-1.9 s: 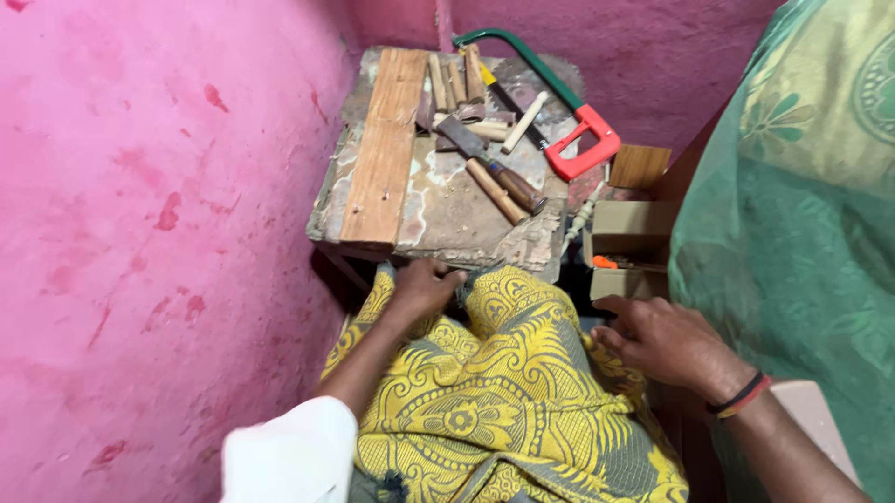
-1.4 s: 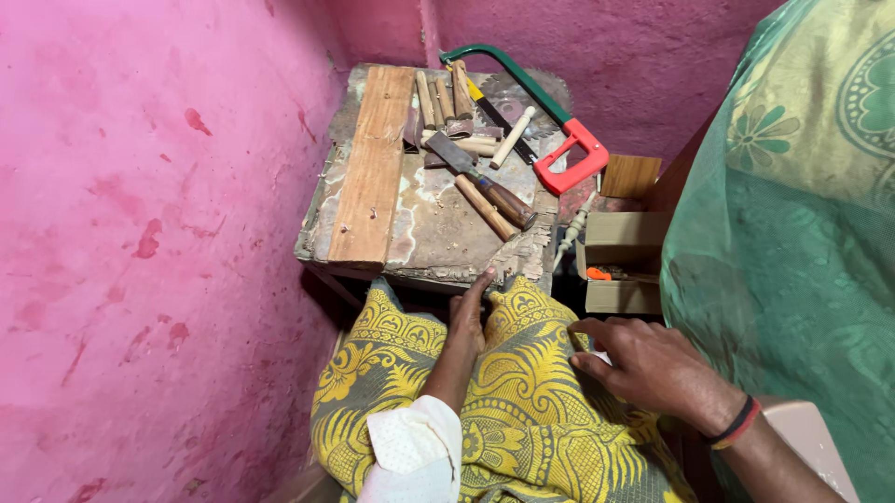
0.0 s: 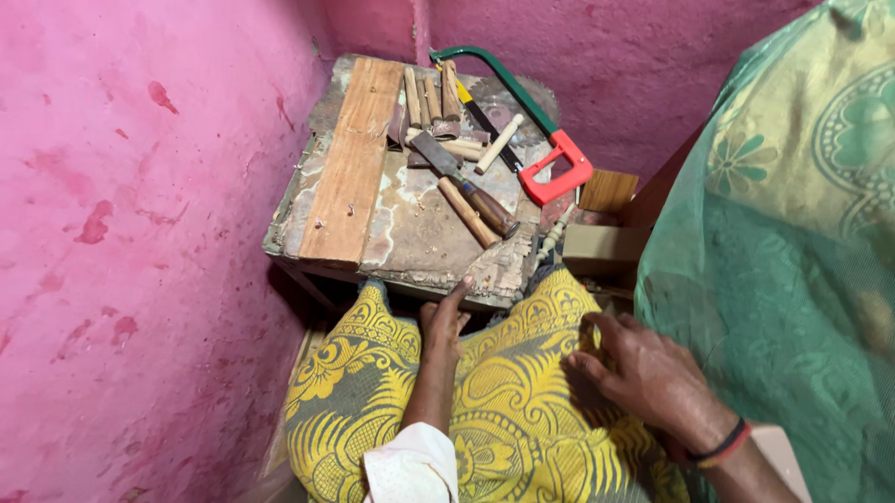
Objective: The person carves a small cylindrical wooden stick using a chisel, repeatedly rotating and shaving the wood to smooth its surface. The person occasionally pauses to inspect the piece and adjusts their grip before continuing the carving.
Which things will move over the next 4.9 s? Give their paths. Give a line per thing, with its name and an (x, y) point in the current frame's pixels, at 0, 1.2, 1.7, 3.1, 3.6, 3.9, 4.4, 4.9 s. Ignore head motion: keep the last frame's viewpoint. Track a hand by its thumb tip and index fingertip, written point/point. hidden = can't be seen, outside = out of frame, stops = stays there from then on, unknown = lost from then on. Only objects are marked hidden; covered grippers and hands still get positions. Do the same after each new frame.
yellow patterned cloth: (489, 412) (480, 393) (501, 398) (488, 397) (492, 398) (517, 397) (444, 344) (444, 344)
left hand: (472, 271)/(467, 283) (611, 300)/(608, 278) (351, 369)/(326, 384) (321, 276)/(303, 270) (447, 340)/(411, 303) (544, 354)/(509, 306) (414, 275)/(356, 234) (340, 281)/(307, 238)
right hand: (573, 359)/(588, 320) (642, 282)/(646, 270) (600, 295)/(605, 279) (578, 311)/(582, 289) (595, 311)/(610, 300) (627, 300)/(635, 294) (481, 230)/(493, 211) (338, 277)/(366, 205)

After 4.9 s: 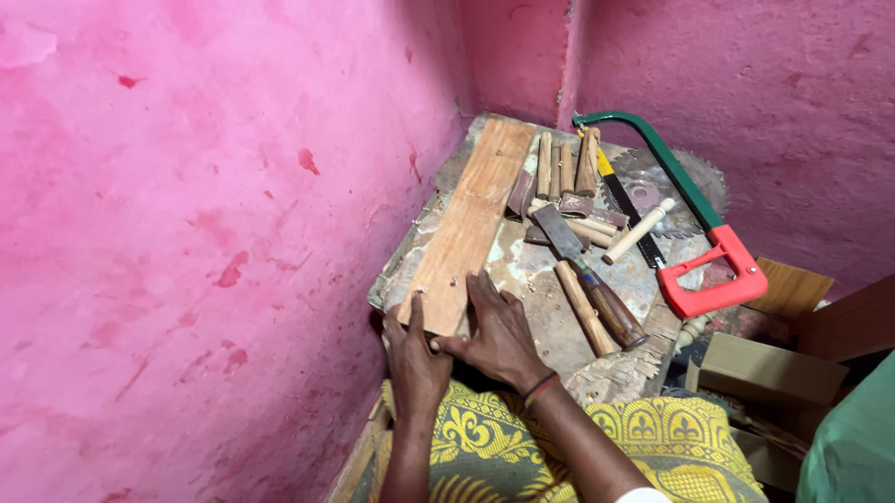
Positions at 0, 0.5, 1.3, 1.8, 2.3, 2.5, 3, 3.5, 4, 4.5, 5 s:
flat wooden plank: (471, 221) (447, 194) (436, 180) stops
wooden-handled chisel: (586, 274) (586, 274) (586, 274) (586, 274) (586, 274) (586, 274) (588, 276) (575, 284) (504, 288) (469, 295) (478, 300)
cylindrical wooden stick: (585, 307) (585, 307) (585, 307) (585, 307) (585, 307) (585, 307) (576, 292) (566, 304) (496, 314) (450, 320) (442, 317)
left hand: (435, 343)/(413, 294) (414, 305)/(392, 263) (404, 282)/(377, 254) (411, 287)/(369, 261) (518, 326)/(508, 308) (502, 330)/(498, 319) (462, 316)/(458, 304) (468, 317)/(461, 302) (485, 318)/(485, 307) (493, 359)/(450, 313) (474, 343)/(463, 323)
right hand: (432, 343)/(476, 272) (413, 309)/(453, 239) (393, 282)/(436, 224) (414, 280)/(435, 233) (600, 293)/(632, 268) (585, 315)/(621, 283) (584, 316)/(627, 314) (574, 325)/(609, 316) (505, 327)/(522, 319) (466, 321)/(484, 326) (485, 330)/(501, 329)

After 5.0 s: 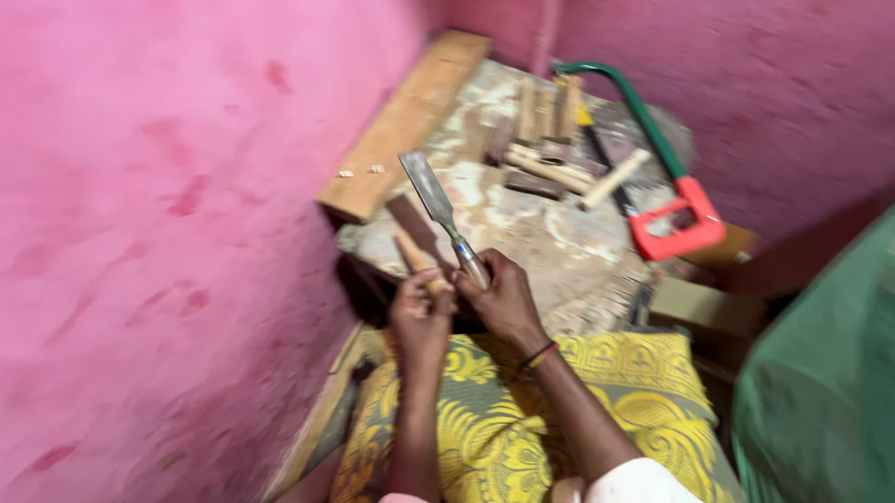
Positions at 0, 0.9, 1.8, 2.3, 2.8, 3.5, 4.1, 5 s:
flat wooden plank: (407, 123) (407, 123) (407, 123) (407, 123) (407, 123) (407, 123) (413, 126) (450, 149)
wooden-handled chisel: (459, 243) (732, 230) (717, 206) (719, 217) stops
cylindrical wooden stick: (420, 261) (451, 215) (357, 156) (301, 189) (313, 189) (334, 205) (356, 183) (373, 174)
left hand: (448, 289)/(437, 270) (459, 239)/(451, 256) (379, 202)/(347, 199) (349, 209)/(331, 227) (353, 213)/(340, 230) (376, 228)/(353, 245) (392, 228)/(343, 220) (396, 192)/(366, 200)
right hand: (461, 276)/(476, 275) (679, 252)/(692, 252) (679, 219)/(680, 222) (675, 226)/(682, 231) (676, 226)/(679, 234) (670, 227)/(680, 233) (673, 229)/(680, 235) (671, 223)/(676, 227)

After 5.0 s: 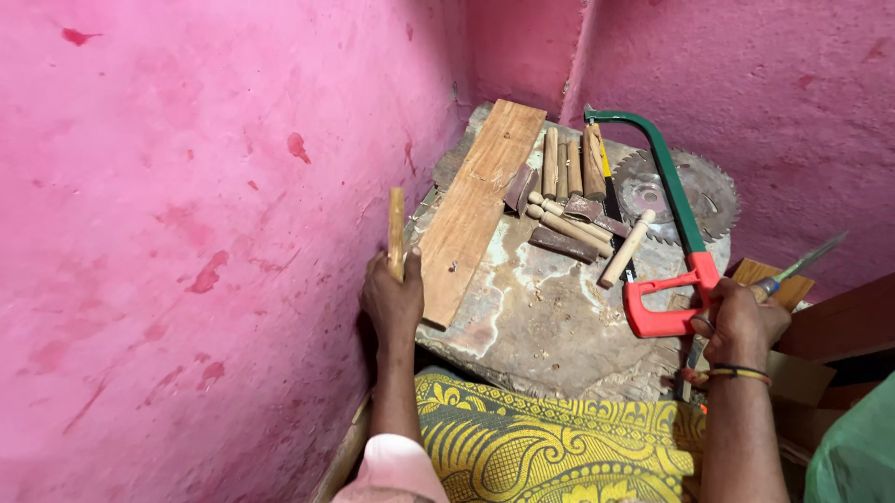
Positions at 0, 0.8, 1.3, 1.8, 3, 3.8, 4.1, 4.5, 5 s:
wooden-handled chisel: (773, 282) (778, 288) (780, 296) (785, 297) (758, 308) (753, 298) (741, 292) (737, 293) (741, 286)
cylindrical wooden stick: (396, 235) (404, 198) (399, 202) (401, 210) (417, 135) (401, 125) (401, 125) (412, 138) (397, 149)
worn grey work slab: (552, 258) (551, 260) (552, 259) (553, 260) (552, 262) (544, 257) stops
left hand: (420, 247)/(390, 253) (439, 225)/(412, 237) (432, 227)/(407, 238) (430, 237)/(409, 251) (443, 165)/(426, 164) (426, 166)/(413, 162) (423, 167)/(411, 163) (419, 172)/(408, 169) (404, 184)/(381, 189)
right hand: (720, 279)/(727, 284) (729, 288)/(727, 289) (724, 296)/(725, 288) (734, 300)/(738, 291) (723, 306)/(725, 294) (716, 299)/(717, 291) (698, 295)/(704, 286) stops

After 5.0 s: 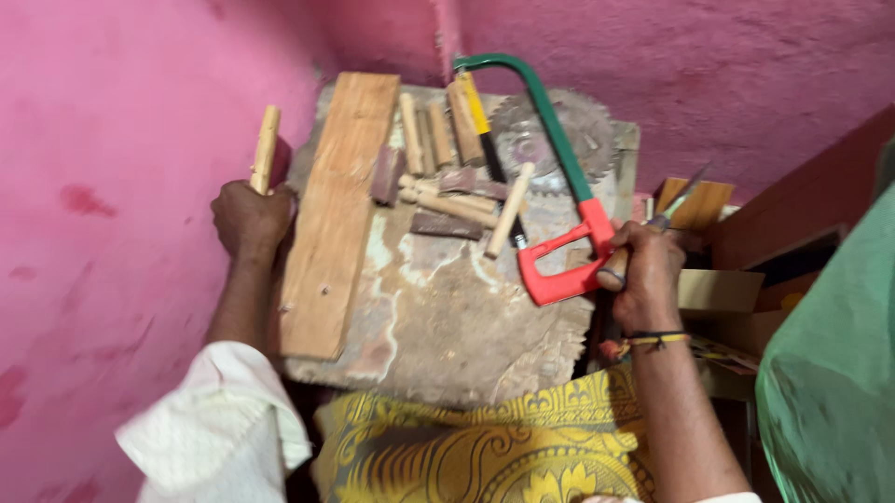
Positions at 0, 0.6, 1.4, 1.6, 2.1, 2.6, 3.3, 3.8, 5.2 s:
yellow patterned cloth: (489, 450) (489, 450) (489, 450) (489, 450) (489, 450) (489, 450) (489, 450) (489, 450) outside
flat wooden plank: (338, 207) (338, 207) (338, 207) (324, 197) (308, 195) (296, 191) stops
wooden-handled chisel: (660, 221) (652, 225) (652, 223) (670, 212) (600, 214) (590, 215) (614, 319) (424, 288) (428, 302)
cylindrical wooden stick: (264, 151) (265, 343) (243, 341) (256, 294) (246, 297) (215, 304) (315, 408) (354, 277) (363, 295)
left hand: (285, 190)/(262, 201) (349, 349)/(296, 358) (337, 326)/(280, 339) (344, 310)/(262, 309) (330, 307)/(252, 300) (312, 301)/(256, 316) (345, 415)/(346, 415) (384, 274)/(357, 283) outside
right hand: (620, 234)/(622, 227) (609, 225)/(616, 228) (610, 228)/(618, 228) (615, 227)/(629, 212) (556, 243)/(573, 210) (552, 247)/(565, 217) (597, 326)/(603, 316) (433, 302)/(449, 293) outside

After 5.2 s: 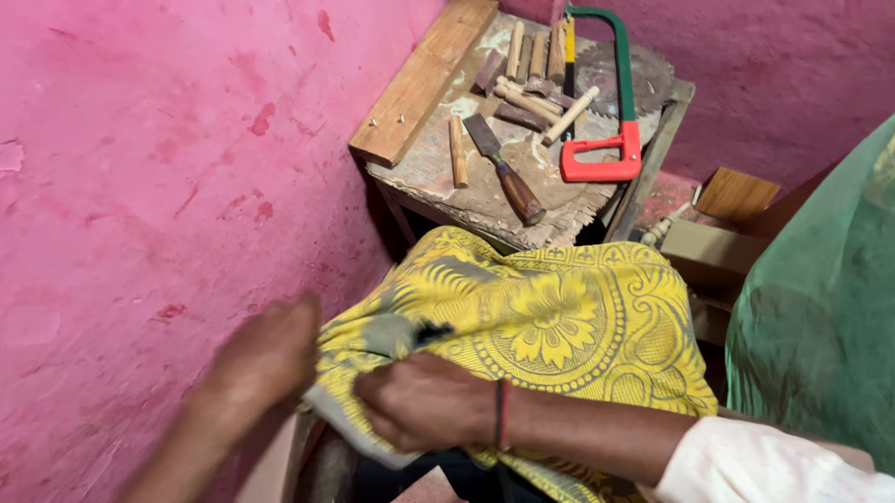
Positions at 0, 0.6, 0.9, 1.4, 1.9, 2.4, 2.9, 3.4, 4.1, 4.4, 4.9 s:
yellow patterned cloth: (524, 335) (525, 360) (521, 357) (518, 353) (512, 367) (522, 353) (524, 372) (542, 370) (535, 322) stops
cylindrical wooden stick: (457, 152) (457, 152) (457, 152) (457, 152) (457, 152) (457, 152) (457, 152) (457, 152) (453, 150) (458, 151) (420, 183)
left hand: (312, 341)/(317, 320) (442, 271)/(437, 280) (394, 251)/(392, 255) (402, 332)/(379, 336) (373, 420)/(335, 411) (429, 294)/(436, 293) (417, 326)/(415, 320) (685, 423)/(675, 331) (477, 193)/(458, 170) (477, 189)/(456, 162) (445, 205)/(418, 189)
right hand: (380, 421)/(384, 409) (450, 346)/(450, 350) (474, 270)/(467, 274) (470, 286)/(465, 263) (476, 285)/(472, 266) (466, 277)/(467, 256) (480, 269)/(479, 247) (694, 250)/(650, 271) (570, 175)/(584, 155) (508, 198)/(524, 176) (513, 210)/(524, 196)

